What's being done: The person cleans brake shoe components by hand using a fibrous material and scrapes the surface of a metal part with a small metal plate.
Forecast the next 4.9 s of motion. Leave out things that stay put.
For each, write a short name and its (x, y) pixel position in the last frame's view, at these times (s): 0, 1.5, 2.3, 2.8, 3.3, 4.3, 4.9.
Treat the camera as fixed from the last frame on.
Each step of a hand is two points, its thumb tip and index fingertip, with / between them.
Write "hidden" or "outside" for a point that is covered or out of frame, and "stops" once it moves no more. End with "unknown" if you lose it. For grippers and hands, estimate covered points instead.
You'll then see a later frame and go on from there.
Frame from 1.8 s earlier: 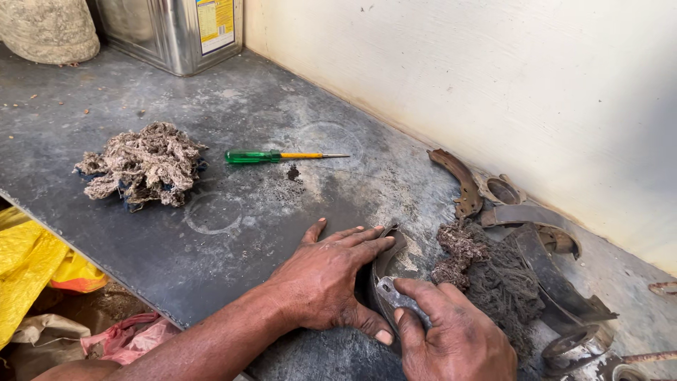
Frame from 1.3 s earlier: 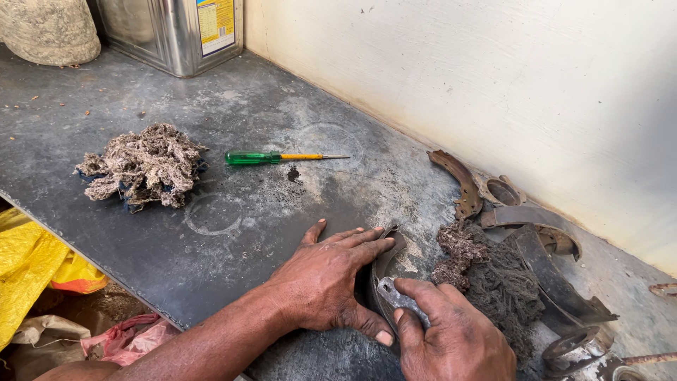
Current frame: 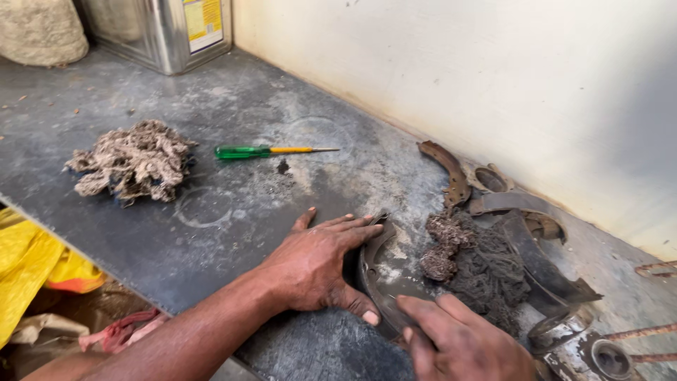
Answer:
flat metal scraper plate: (400, 317) (372, 260) (379, 242) (392, 274) (366, 249) (373, 256) (371, 251)
dark curved brake shoe: (369, 284) (361, 251) (362, 240) (361, 244) (355, 248) stops
left hand: (367, 332)/(373, 224) (367, 304)/(373, 208) (373, 289)/(358, 197) (369, 298)/(357, 191) (366, 296)/(359, 196) stops
right hand: (410, 333)/(402, 300) (381, 272)/(377, 242) (381, 258)/(386, 235) (390, 282)/(393, 262) (371, 260)/(371, 239) (381, 269)/(382, 249) (378, 270)/(382, 248)

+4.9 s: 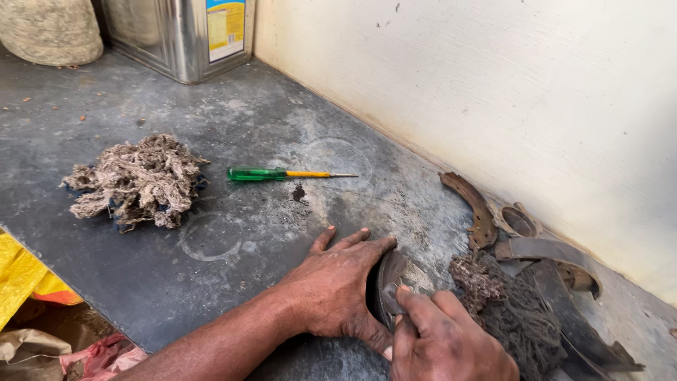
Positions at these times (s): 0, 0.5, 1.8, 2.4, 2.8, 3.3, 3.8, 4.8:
flat metal scraper plate: (395, 303) (398, 291) (402, 288) (396, 289) (402, 299) (393, 287) (410, 300) (402, 298)
left hand: (387, 364)/(383, 238) (391, 364)/(387, 239) (392, 365)/(382, 250) (393, 361)/(379, 250) (393, 367)/(387, 247) (392, 361)/(380, 257) stops
right hand: (404, 328)/(406, 299) (405, 308)/(406, 281) (408, 303)/(410, 270) (405, 306)/(407, 279) (406, 318)/(410, 290) (402, 304)/(405, 278) (409, 315)/(414, 289) (406, 317)/(411, 290)

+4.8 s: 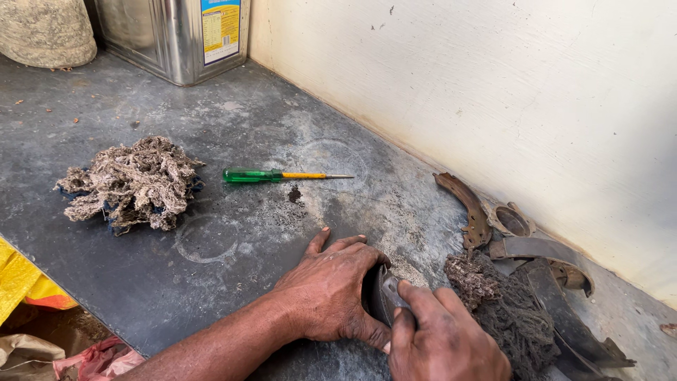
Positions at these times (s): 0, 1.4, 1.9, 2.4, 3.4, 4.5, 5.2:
flat metal scraper plate: (398, 297) (396, 292) (401, 298) (492, 346) hidden hidden hidden
small brown wad of fibrous cotton waste: (471, 279) (471, 279) (471, 279) (471, 279) (451, 279) (373, 310) (393, 307)
dark curved brake shoe: (380, 307) (379, 305) (385, 306) (399, 334) (394, 328) hidden (383, 337)
left hand: (390, 358)/(374, 257) (390, 354)/(370, 254) (394, 359)/(375, 257) (392, 358)/(380, 260) (383, 266)/(384, 259) (394, 269)/(379, 268) (384, 259)/(376, 245)
right hand: (402, 316)/(407, 289) (402, 306)/(403, 285) (408, 315)/(409, 287) (492, 360)/(486, 334) (483, 291)/(477, 270) (375, 312)/(374, 293) (392, 290)/(395, 279)

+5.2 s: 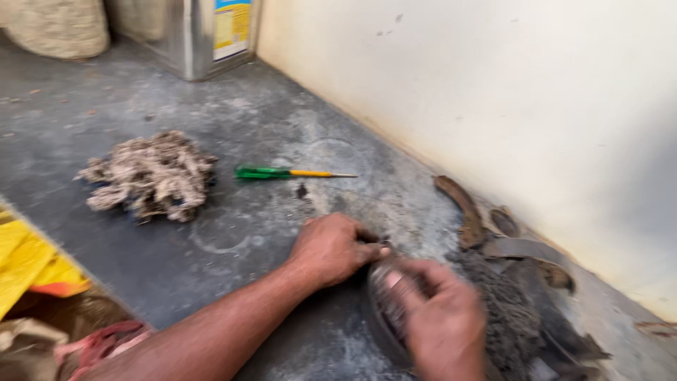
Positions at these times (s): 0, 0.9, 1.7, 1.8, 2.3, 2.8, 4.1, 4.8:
small brown wad of fibrous cotton waste: (391, 293) (437, 291) (410, 282) (390, 271) (382, 289) (379, 303) (376, 321) (383, 331)
dark curved brake shoe: (381, 321) (373, 310) (372, 312) (371, 309) (368, 316) (364, 318) (364, 322) (366, 327)
right hand: (390, 279)/(393, 269) (441, 255)/(447, 249) (410, 257)/(407, 250) (397, 256)/(402, 249) (386, 288)/(381, 269) (393, 311)/(370, 287) (391, 336)/(368, 312) (393, 338)/(375, 319)

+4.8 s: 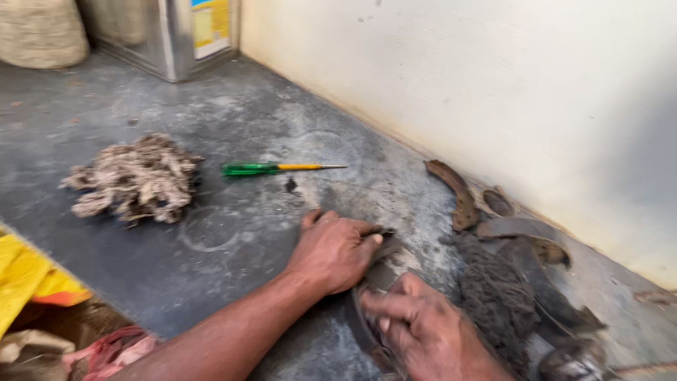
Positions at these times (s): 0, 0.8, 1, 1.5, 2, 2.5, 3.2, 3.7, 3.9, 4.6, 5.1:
small brown wad of fibrous cotton waste: (376, 317) (372, 294) (385, 255) (395, 262) (405, 267) (377, 282) (374, 224) (377, 228) (392, 219) (376, 224) (381, 221)
dark curved brake shoe: (360, 314) (352, 309) (357, 311) (359, 308) (357, 309) (360, 309) (365, 308) (361, 306) (359, 303) (364, 305) (367, 288)
left hand: (374, 239)/(373, 230) (376, 233)/(366, 247) (377, 235)/(363, 252) (377, 236)/(365, 250) (378, 239)/(367, 248) (376, 235)/(367, 243) (368, 254)/(357, 256) (370, 252)/(364, 251) (368, 254)/(363, 249) (369, 248)/(360, 250) (385, 294)/(353, 239)
right hand: (387, 324)/(369, 307) (401, 308)/(365, 290) (395, 279)/(376, 252) (386, 275)/(376, 249) (416, 269)/(414, 250) (381, 283)/(381, 262) (380, 240)/(381, 224) (384, 231)/(392, 221) (392, 220)/(399, 210) (375, 233)/(386, 221) (381, 232)/(392, 218)

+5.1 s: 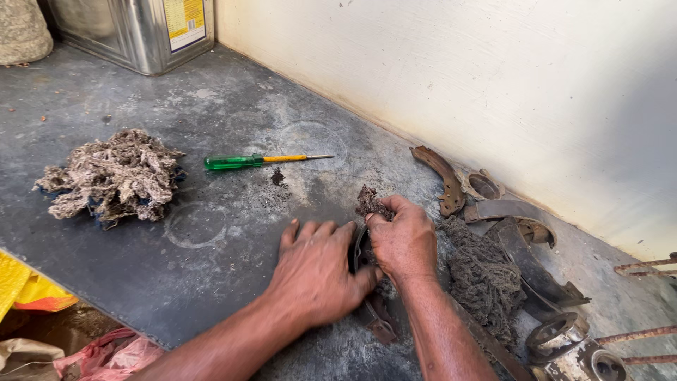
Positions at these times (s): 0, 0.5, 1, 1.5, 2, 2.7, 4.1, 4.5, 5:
small brown wad of fibrous cotton waste: (370, 206) (371, 206) (364, 210) (347, 230) (359, 232) (368, 286) (379, 310) (386, 301) (367, 305)
dark curved brake shoe: (360, 273) (362, 279) (362, 279) (359, 285) (363, 288) (361, 262) stops
left hand: (377, 278)/(343, 226) (395, 355)/(342, 252) (391, 352)/(341, 255) (390, 352)/(340, 254) (382, 339)/(342, 251) (380, 347)/(340, 247) (382, 345)/(339, 248) (382, 332)/(343, 246) (379, 336)/(340, 247)
right hand: (371, 216)/(381, 203) (374, 215)/(383, 202) (365, 223)/(372, 214) (357, 246)/(357, 229) (365, 243)/(371, 232) (372, 304)/(377, 292) (401, 333)/(375, 314) (387, 308)/(376, 273) (393, 327)/(362, 299)

